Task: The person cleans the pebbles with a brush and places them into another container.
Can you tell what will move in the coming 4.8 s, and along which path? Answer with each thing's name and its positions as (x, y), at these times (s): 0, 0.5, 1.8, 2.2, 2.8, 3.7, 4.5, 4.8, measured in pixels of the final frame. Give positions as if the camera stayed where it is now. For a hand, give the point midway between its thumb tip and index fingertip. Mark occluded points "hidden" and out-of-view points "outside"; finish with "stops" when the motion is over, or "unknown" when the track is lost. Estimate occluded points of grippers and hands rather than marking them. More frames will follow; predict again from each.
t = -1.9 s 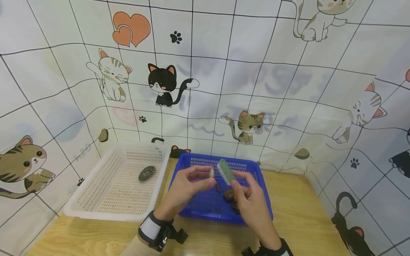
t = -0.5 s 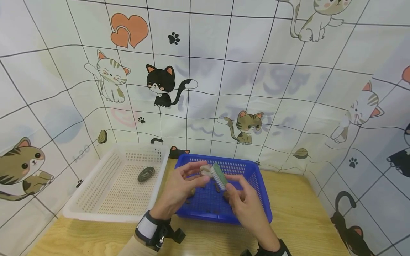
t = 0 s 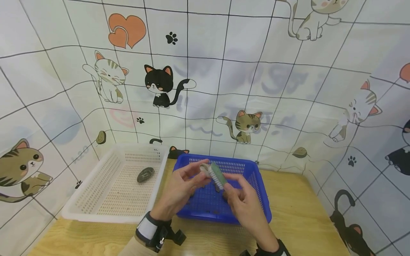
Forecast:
light gray pebble: (205, 170) (208, 176) (210, 180) (205, 173) (208, 176) (203, 170) (206, 174) (204, 171)
left hand: (210, 167) (214, 172) (215, 176) (210, 171) (213, 173) (210, 169) stops

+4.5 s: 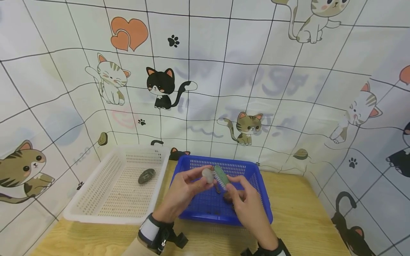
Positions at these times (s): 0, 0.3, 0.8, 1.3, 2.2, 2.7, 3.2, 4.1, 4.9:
green scrub brush with white bristles: (221, 178) (219, 179) (221, 178) (219, 179) (218, 181) (220, 178) (219, 181) (217, 179) (231, 172)
light gray pebble: (208, 176) (206, 172) (210, 177) (211, 180) (205, 173) (211, 180) (202, 170) (211, 184) (199, 176)
left hand: (212, 173) (210, 171) (215, 175) (216, 176) (210, 172) (215, 177) (206, 169) (219, 181) (202, 173)
right hand: (228, 181) (226, 183) (227, 182) (226, 183) (226, 185) (227, 182) (227, 185) (224, 184) (238, 175)

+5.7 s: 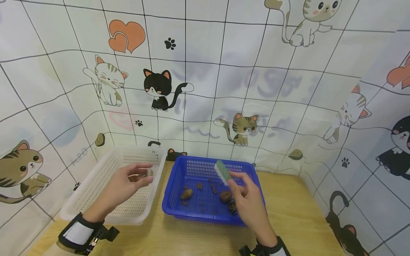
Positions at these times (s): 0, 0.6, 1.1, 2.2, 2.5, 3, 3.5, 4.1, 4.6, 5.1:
light gray pebble: (149, 173) (137, 171) hidden hidden hidden hidden hidden (145, 192) stops
yellowish-brown pebble: (186, 194) (186, 194) (186, 194) (186, 194) (186, 194) (186, 194) hidden hidden hidden (206, 177)
left hand: (156, 173) (147, 178) (148, 189) (178, 175) (193, 180) (203, 186) (201, 189) (196, 192) (202, 186) (212, 177)

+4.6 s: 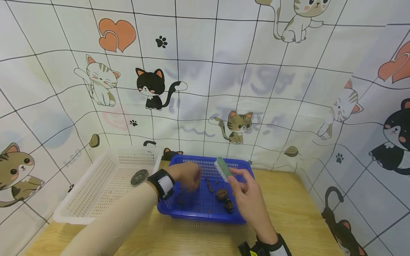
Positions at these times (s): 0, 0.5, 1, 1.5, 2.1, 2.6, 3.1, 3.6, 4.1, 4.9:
green scrub brush with white bristles: (223, 170) (221, 171) (215, 172) (211, 174) (207, 177) (208, 176) (211, 174) (208, 175) (206, 175) (208, 171)
left hand: (198, 185) (206, 176) (207, 171) (206, 175) stops
right hand: (231, 173) (229, 174) (223, 176) (220, 178) (214, 181) (215, 179) (218, 177) (214, 177) stops

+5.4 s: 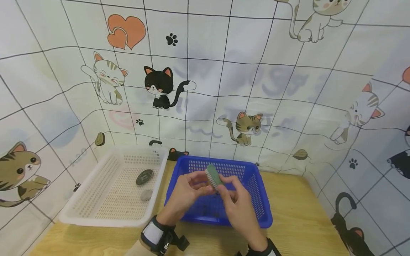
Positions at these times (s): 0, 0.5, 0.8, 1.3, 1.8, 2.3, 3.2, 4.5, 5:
yellowish-brown pebble: (209, 182) (206, 175) (209, 181) (204, 172) (210, 179) (210, 182) (211, 180) (208, 182) (205, 176)

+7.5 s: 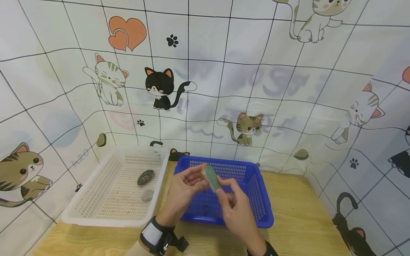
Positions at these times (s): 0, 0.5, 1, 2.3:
green scrub brush with white bristles: (211, 179) (217, 175) (221, 173) (225, 173)
yellowish-brown pebble: (204, 174) (212, 183) (208, 176) (206, 175)
left hand: (210, 174) (216, 183) (212, 177) (211, 176)
right hand: (218, 186) (223, 181) (227, 178) (232, 177)

